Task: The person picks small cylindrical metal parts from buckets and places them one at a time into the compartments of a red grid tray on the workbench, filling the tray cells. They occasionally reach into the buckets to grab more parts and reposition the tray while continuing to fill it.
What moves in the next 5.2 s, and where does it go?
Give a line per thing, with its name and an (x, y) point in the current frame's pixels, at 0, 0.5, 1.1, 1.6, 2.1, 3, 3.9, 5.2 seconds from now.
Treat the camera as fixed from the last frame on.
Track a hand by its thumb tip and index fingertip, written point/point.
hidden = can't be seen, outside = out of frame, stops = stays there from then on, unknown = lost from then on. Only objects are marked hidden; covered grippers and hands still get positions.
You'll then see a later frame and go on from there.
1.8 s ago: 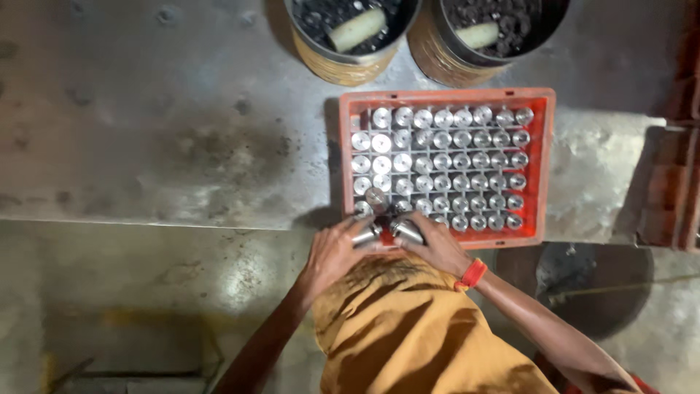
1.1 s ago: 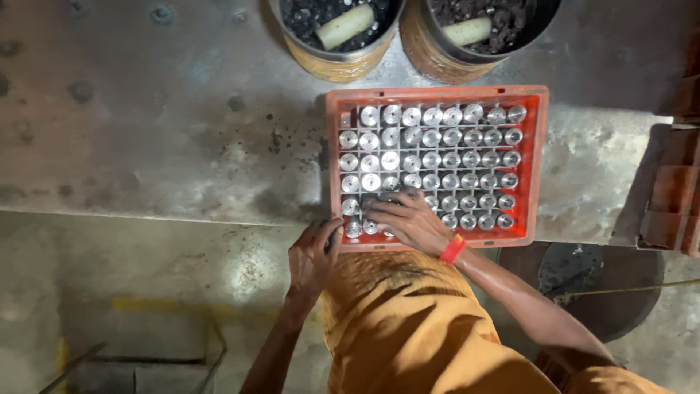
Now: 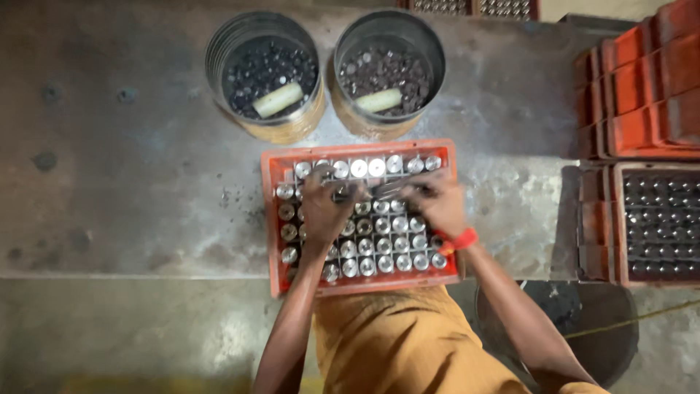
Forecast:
left hand: (364, 188)/(356, 180) (356, 205)/(363, 185) (367, 206)/(358, 196) (366, 204)/(356, 195) (367, 205)/(352, 198) (339, 220)/(346, 228) (359, 227)/(362, 213) (344, 229)/(338, 220)
right hand: (401, 185)/(402, 175) (390, 206)/(392, 191) (400, 181)/(405, 179) (414, 184)/(385, 194) (408, 203)/(393, 205) (371, 230)/(372, 208) (391, 229)/(396, 216) (392, 228)/(399, 207)

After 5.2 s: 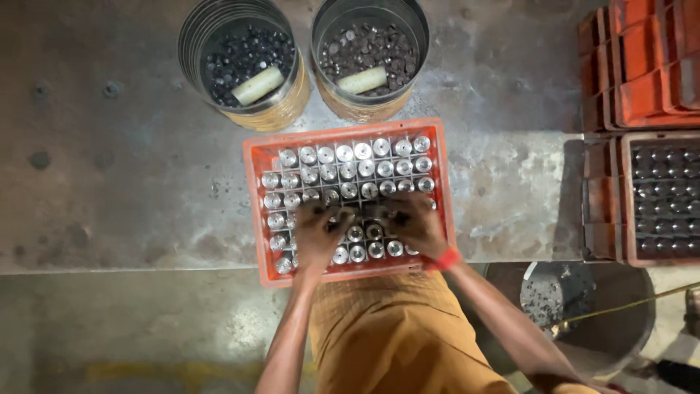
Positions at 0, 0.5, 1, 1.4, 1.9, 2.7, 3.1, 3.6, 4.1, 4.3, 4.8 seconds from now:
left hand: (340, 216)/(333, 208) (362, 238)/(356, 218) (368, 242)/(354, 229) (363, 241)/(355, 229) (361, 260)/(366, 244) (360, 252)/(371, 244) (345, 235)/(358, 231) (361, 255)/(365, 248) (392, 170)/(379, 159) (398, 163)/(381, 155) (386, 184)/(381, 164)
right hand: (385, 214)/(392, 192) (386, 239)/(394, 219) (385, 244)/(389, 231) (406, 233)/(408, 223) (391, 254)/(395, 235) (382, 256)/(391, 239) (418, 242)/(421, 228) (406, 244)/(406, 231) (400, 171)/(407, 153) (400, 163)/(410, 149) (407, 185)/(410, 169)

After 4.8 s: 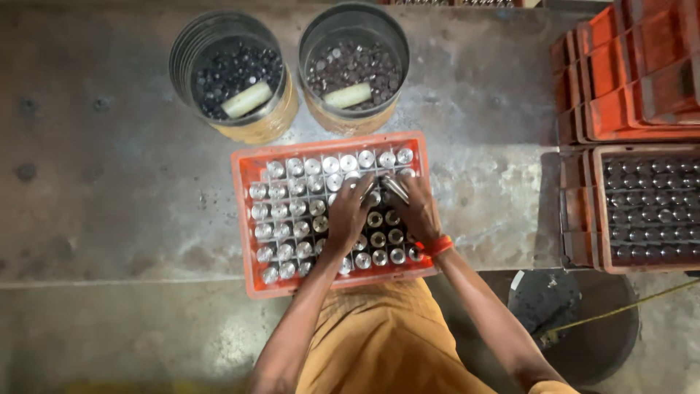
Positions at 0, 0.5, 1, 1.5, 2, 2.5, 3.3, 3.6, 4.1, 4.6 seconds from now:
shiny metal cylinder: hidden hidden hidden hidden hidden hidden hidden hidden (372, 255) (361, 246)
shiny metal cylinder: hidden hidden hidden hidden hidden hidden hidden hidden (436, 239) (398, 239)
left hand: (373, 195)/(368, 176) (355, 221)/(360, 196) (360, 200)/(360, 200) (370, 221)/(379, 204) (377, 220)/(371, 208) (363, 223)/(367, 221) (378, 235)/(380, 219) (376, 246)/(366, 232) (353, 235)/(356, 227) (370, 264)/(382, 252)
right hand: (393, 196)/(396, 180) (392, 203)/(395, 188) (435, 194)/(433, 182) (408, 224)/(408, 201) (390, 224)/(391, 210) (424, 224)/(424, 212) (393, 248)/(395, 231) (394, 249)/(394, 234) (443, 231)/(437, 221) (406, 258)/(407, 243)

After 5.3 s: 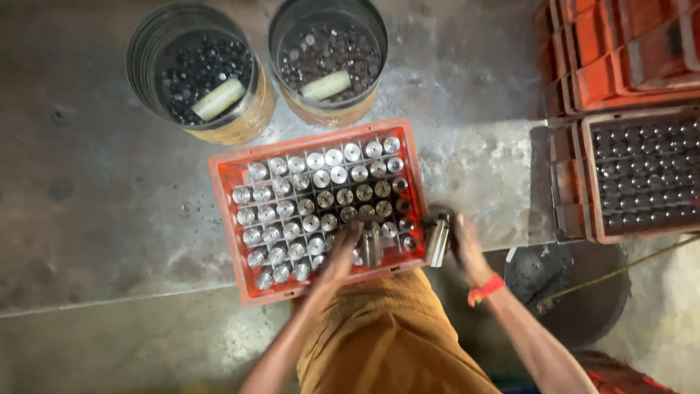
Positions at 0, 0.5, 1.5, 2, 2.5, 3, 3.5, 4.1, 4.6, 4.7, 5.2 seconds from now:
shiny metal cylinder: (437, 242) (399, 250) hidden hidden hidden hidden hidden hidden hidden hidden hidden
shiny metal cylinder: hidden hidden (451, 243) (411, 246) hidden hidden hidden hidden hidden hidden hidden
shiny metal cylinder: hidden hidden hidden hidden hidden hidden hidden (382, 171) (394, 161) (394, 161) hidden
left hand: (371, 233)/(372, 224) (377, 254)/(385, 241) (407, 196)/(408, 198) (400, 218)/(405, 210) (395, 190)/(391, 177) (392, 190)/(388, 183) (394, 171)/(384, 161) (380, 150)/(379, 156) (378, 193)/(381, 175) (364, 200)/(368, 187) (250, 223)/(211, 223)
right hand: (434, 233)/(437, 215) (415, 255)/(404, 240) (442, 244)/(440, 224) (418, 254)/(417, 239) (395, 209)/(398, 188) (410, 226)/(411, 214) (399, 233)/(402, 214) (408, 227)/(410, 211) (406, 230)/(411, 212) (408, 228)/(414, 208) (416, 166)/(437, 135)

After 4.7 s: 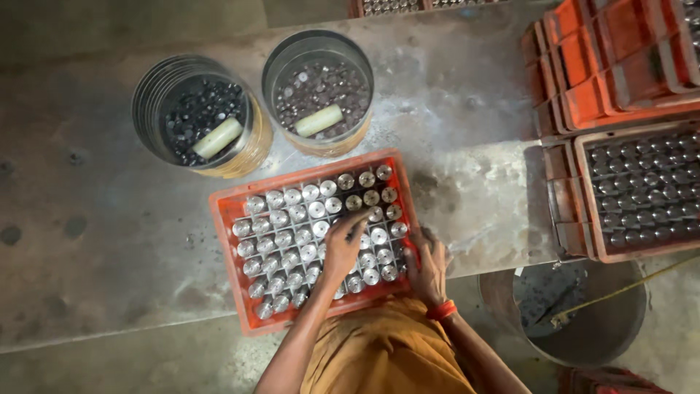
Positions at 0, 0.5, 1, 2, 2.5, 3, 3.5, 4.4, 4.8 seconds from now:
red grid tray of metal cylinders: (316, 241) (327, 242) (343, 241) (346, 252) (343, 248) (335, 242) (333, 242) (320, 234) (320, 234)
handful of small dark parts: hidden hidden hidden hidden hidden (340, 95) (358, 69) (317, 278) (327, 282)
left hand: (363, 224)/(366, 212) (252, 251)/(216, 251) (298, 248)/(287, 254) (284, 259)/(274, 262) (271, 253)/(266, 264) (263, 256)/(264, 249) (260, 246)/(258, 246) (314, 263)/(336, 249) (309, 279)/(323, 273)
right hand: (408, 250)/(413, 230) (412, 189)/(432, 158) (279, 93)/(288, 58) (326, 106)/(327, 87) (299, 107)/(306, 94) (300, 83)/(317, 80) (360, 24)/(345, 32) (300, 279)/(301, 275) (315, 262)/(309, 259)

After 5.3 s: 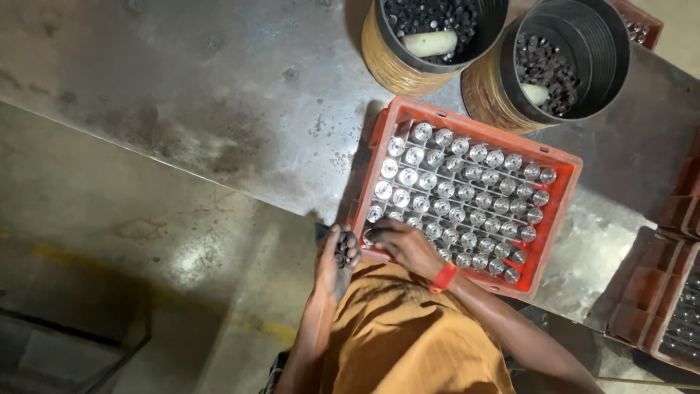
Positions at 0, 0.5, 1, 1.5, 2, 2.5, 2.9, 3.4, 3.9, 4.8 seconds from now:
handful of small dark parts: (346, 248) (348, 250) (354, 252) (376, 258) (356, 243) (381, 236) (371, 238) (360, 233) (355, 231) (349, 247)
left hand: (335, 228)/(346, 230) (337, 231)/(347, 232) (347, 231)/(357, 234) (384, 237)/(398, 228) (346, 224)/(360, 222) (368, 214)/(383, 204) (359, 210)/(374, 223) (352, 211)/(365, 204) (343, 211)/(360, 212) (343, 227)/(357, 225)
right hand: (382, 244)/(373, 238) (391, 222)/(391, 213) (381, 214)/(380, 205) (387, 243)/(381, 238) (388, 201)/(389, 196) (388, 220)/(382, 212) (399, 187)/(397, 181) (392, 184)/(390, 173) (395, 163)/(394, 156) (390, 240)/(389, 230)

